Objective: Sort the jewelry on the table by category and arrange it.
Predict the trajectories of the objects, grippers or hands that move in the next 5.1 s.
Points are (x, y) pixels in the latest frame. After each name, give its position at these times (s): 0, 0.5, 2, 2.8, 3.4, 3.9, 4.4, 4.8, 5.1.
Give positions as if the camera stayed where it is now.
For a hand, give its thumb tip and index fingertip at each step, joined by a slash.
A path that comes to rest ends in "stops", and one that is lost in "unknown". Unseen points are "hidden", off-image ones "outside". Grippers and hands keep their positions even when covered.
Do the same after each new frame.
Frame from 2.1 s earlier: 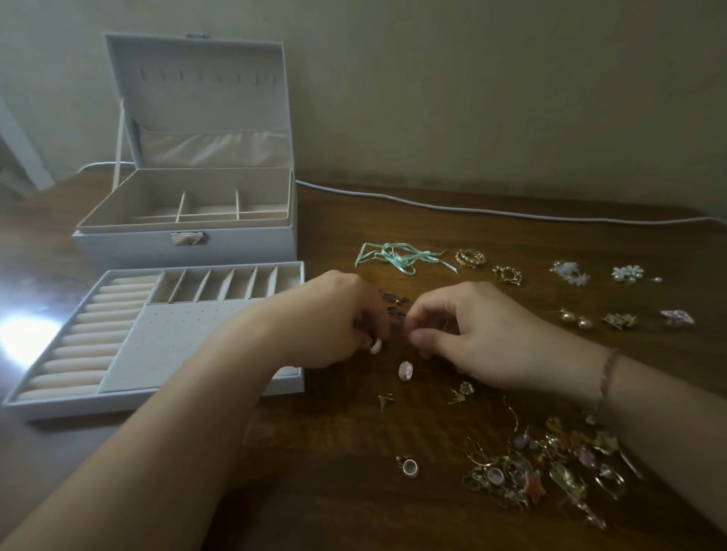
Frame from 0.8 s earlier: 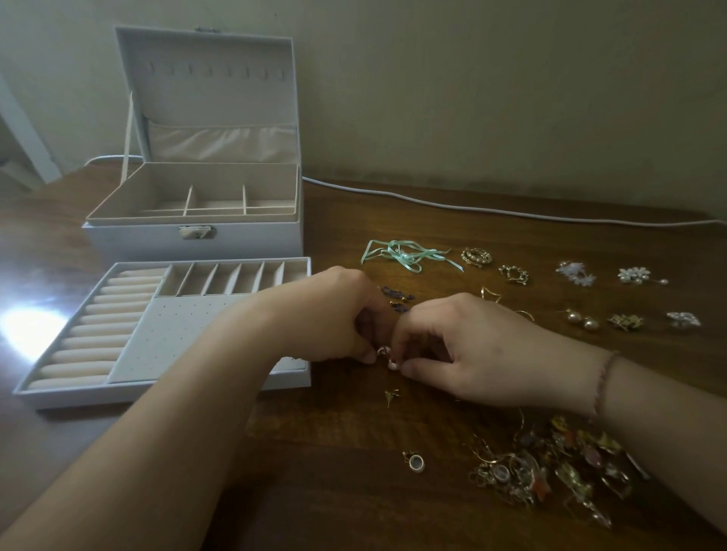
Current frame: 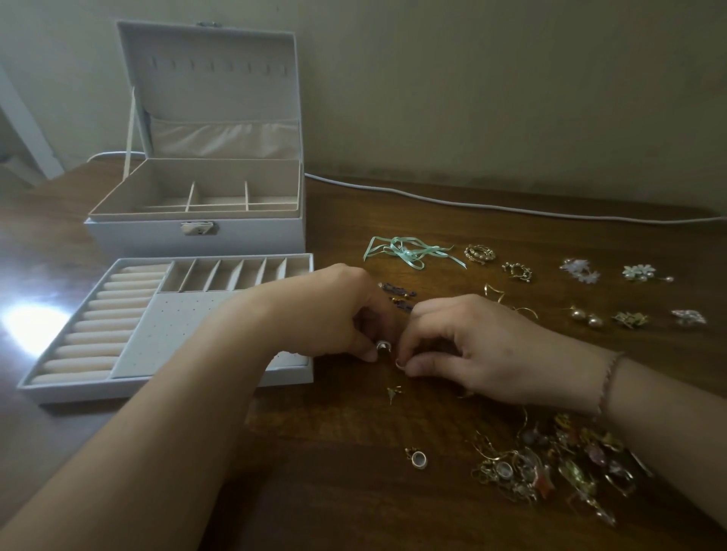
white and red earring: (401, 365) (395, 353) (392, 348) stops
round crystal stud earring: (476, 384) (476, 384) (476, 384) (526, 355) (549, 337) (555, 389) (555, 405) stops
round crystal stud earring: hidden hidden hidden hidden (641, 431) (641, 431) (641, 431) (661, 413) (640, 360)
left hand: (382, 354)/(402, 344) (383, 356)/(396, 339) (372, 329)/(411, 337) (434, 382)/(445, 373) (414, 407)/(421, 390) (504, 387)/(506, 371) (513, 389)/(513, 385) (538, 388)/(577, 388) (549, 400)/(561, 397)
right hand: (400, 370)/(393, 363) (399, 351)/(391, 344) (474, 398)/(447, 364) (542, 365)/(528, 358) (555, 347)/(547, 335) (557, 389)/(545, 386) (656, 431)/(645, 416) (638, 425)/(632, 417) (624, 371)/(620, 362)

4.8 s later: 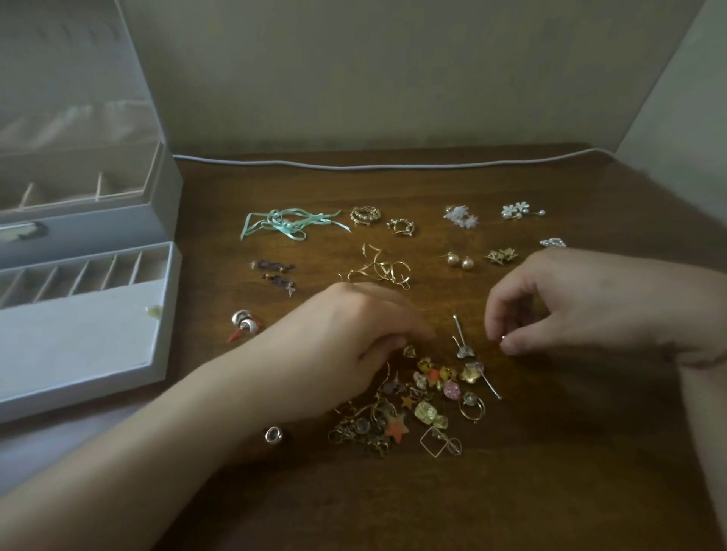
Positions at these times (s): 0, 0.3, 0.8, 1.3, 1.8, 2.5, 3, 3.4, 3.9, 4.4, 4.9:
round crystal stud earring: (409, 352) (412, 353) (321, 316) (333, 318) (333, 318) (332, 325) (322, 323) (315, 327) stops
round crystal stud earring: (503, 339) (470, 292) (342, 299) (322, 318) (322, 318) (322, 318) (322, 318) (322, 318) (322, 318) (322, 318) hidden
silver bar earring: (490, 385) (490, 385) (490, 385) (490, 385) (490, 385) (490, 385) (490, 385) (490, 385) (500, 373) (452, 314) (399, 319)
left hand: (398, 338)/(434, 331) (410, 348)/(422, 342) (322, 317)/(329, 312) (307, 305)/(320, 301) (331, 313)/(348, 290) (320, 329)/(357, 298) (313, 320)/(347, 296) (302, 320)/(348, 311) (410, 376)/(417, 333) (474, 488)/(482, 366) (431, 461)/(463, 382)
right hand: (490, 354)/(483, 347) (469, 306)/(462, 297) (349, 307)/(334, 297) (363, 279)/(348, 274) (483, 360)/(440, 331) (458, 357)/(412, 311) (470, 359)/(413, 307) (467, 383)/(438, 368) (476, 373)/(470, 378) (442, 308)/(440, 306) (423, 299)/(400, 282)

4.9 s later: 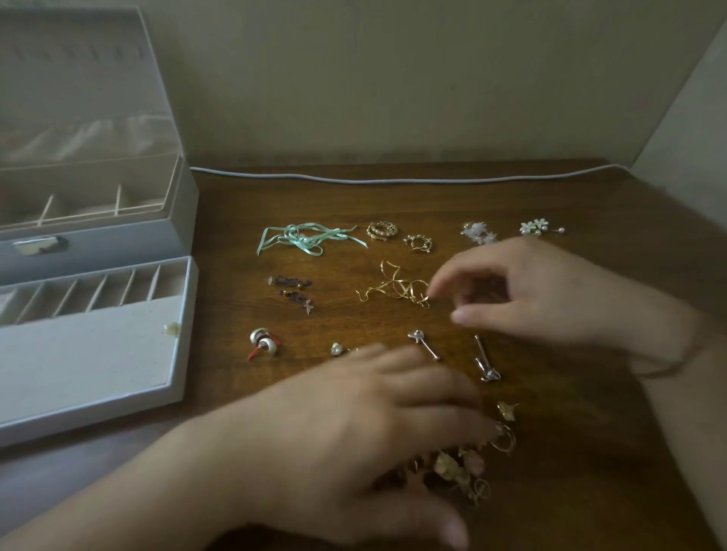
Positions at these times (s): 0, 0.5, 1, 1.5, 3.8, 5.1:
silver bar earring: (485, 361) (492, 378) (406, 347) (415, 347) stops
left hand: (463, 500)/(493, 412) (375, 337)/(379, 320) (378, 347)/(382, 331) (380, 350)/(383, 336) (397, 457)/(405, 442) (364, 390)/(381, 384)
right hand: (447, 322)/(424, 304) (490, 391)/(475, 381) (400, 348)/(395, 341) (435, 393)/(431, 378) (489, 446)/(457, 427) (515, 279)/(499, 294)

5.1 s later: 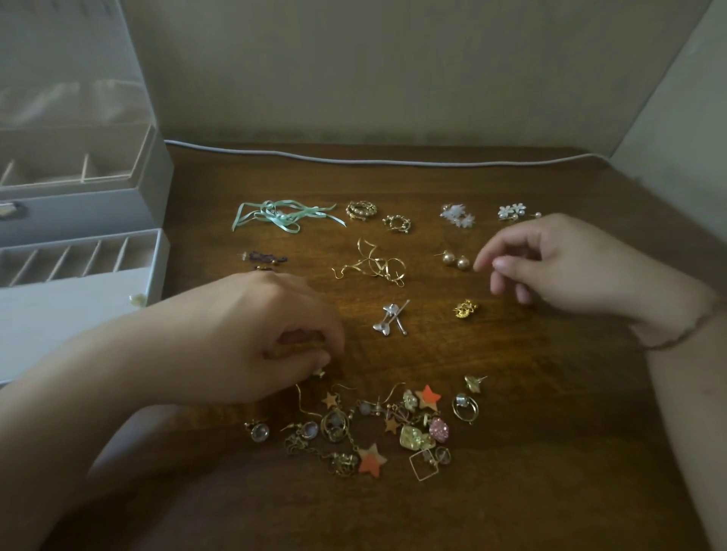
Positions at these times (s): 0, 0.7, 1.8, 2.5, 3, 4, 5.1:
pale gold leaf stud earring: (410, 400) (410, 400) (410, 400) (414, 404) (484, 320) hidden hidden
gold hook earring with pale bead: (366, 408) (366, 408) (366, 408) (366, 408) (366, 408) (366, 408) (366, 347)
left hand: (332, 362)/(349, 357) (334, 361)/(348, 357) (333, 338)/(342, 341) (330, 341)/(339, 343) (331, 341)/(340, 343) (345, 378)/(356, 366) (300, 404)/(313, 389)
right hand: (488, 258)/(472, 272) (493, 391)/(474, 371) (525, 264)/(519, 269) (403, 405)/(384, 389) (480, 319)/(486, 320) (438, 352)/(424, 345) (400, 342)/(387, 345)

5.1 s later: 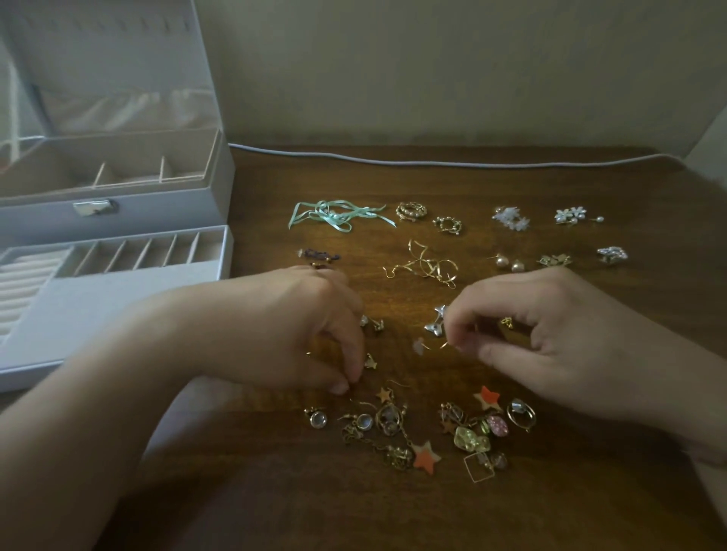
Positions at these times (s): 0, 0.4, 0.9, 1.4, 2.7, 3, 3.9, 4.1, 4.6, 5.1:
gold hook earring with pale bead: (425, 345) (409, 328) (412, 360) hidden (475, 285) (464, 293) (457, 310) (457, 300) (459, 291) (459, 324)
orange star dangle earring: (425, 457) (420, 452) (413, 404) (435, 390) (420, 334) (404, 318) (452, 321) (446, 310) (443, 290) (426, 311)
left hand: (357, 396)/(368, 383) (379, 336)/(385, 331) (438, 323)/(441, 306) (444, 269)/(433, 248) (426, 319)/(451, 329) (420, 290)/(445, 334) (444, 346)/(482, 346) (442, 336)/(477, 342) (432, 296)/(464, 316) (457, 325)/(458, 326)
right hand: (458, 342)/(445, 345) (455, 325)/(435, 340) (411, 329)/(413, 321) (435, 299)/(444, 306) (494, 236)/(491, 256) (482, 251)/(486, 270) (472, 260)/(477, 280) (484, 252)/(490, 275) (492, 262)/(500, 280) (459, 299)/(455, 304)

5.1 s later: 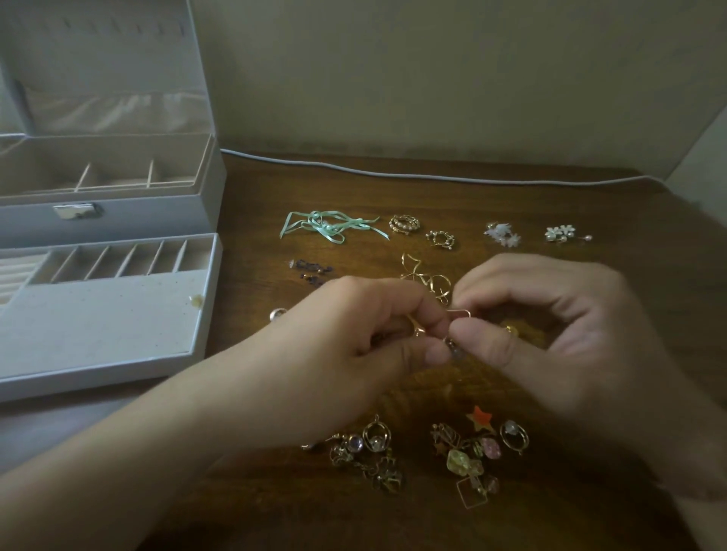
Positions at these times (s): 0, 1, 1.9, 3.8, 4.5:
gold hook earring with pale bead: (454, 344) (411, 423) stops
orange star dangle earring: (423, 333) (434, 321) hidden (340, 432) (340, 432)
left hand: (453, 347)/(454, 347) (442, 345)/(439, 351) (399, 393)/(379, 386) (356, 339)/(374, 322) (303, 386)/(320, 369)
right hand: (456, 320)/(451, 324) (465, 298)/(460, 315) (465, 384)/(436, 373) (636, 321)/(633, 303) (601, 356)/(587, 337)

